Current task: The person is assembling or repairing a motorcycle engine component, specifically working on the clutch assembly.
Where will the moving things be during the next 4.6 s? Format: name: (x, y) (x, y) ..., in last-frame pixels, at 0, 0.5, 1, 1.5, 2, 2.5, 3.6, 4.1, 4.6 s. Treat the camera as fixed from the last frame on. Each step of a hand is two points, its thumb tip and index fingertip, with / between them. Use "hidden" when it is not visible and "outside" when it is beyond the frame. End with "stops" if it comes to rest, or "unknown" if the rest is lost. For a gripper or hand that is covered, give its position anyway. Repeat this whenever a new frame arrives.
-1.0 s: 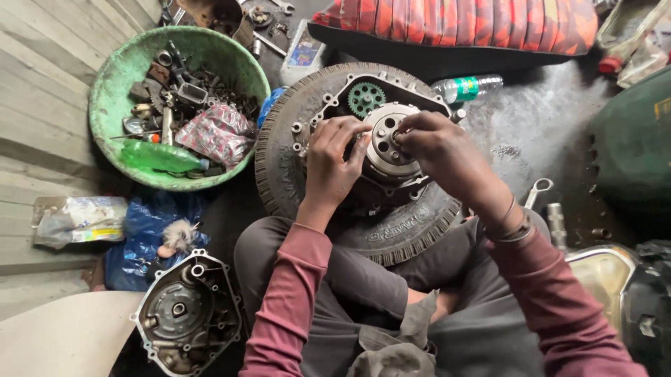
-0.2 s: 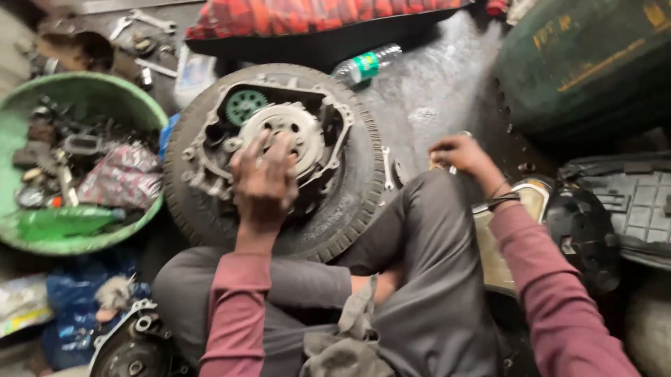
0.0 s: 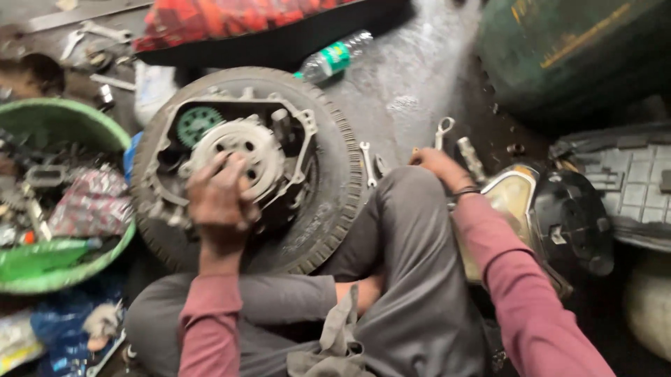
red-handled pliers: hidden hidden (429, 106) (346, 203) (273, 189) (288, 200) (403, 236) (460, 262) (438, 282)
left hand: (239, 179)/(241, 161) (239, 179)/(227, 161) (248, 191)/(232, 175) (243, 185)/(226, 169) (251, 178)/(170, 152) (237, 180)/(177, 147) (196, 191)/(150, 169) unknown
right hand: (409, 169)/(410, 164) (393, 169)/(401, 163) (432, 93)/(417, 102) (328, 266)/(329, 201) (303, 247)/(287, 202) (307, 245)/(287, 194) (424, 283)/(413, 239) (467, 295)/(464, 265) (454, 322)/(469, 282)

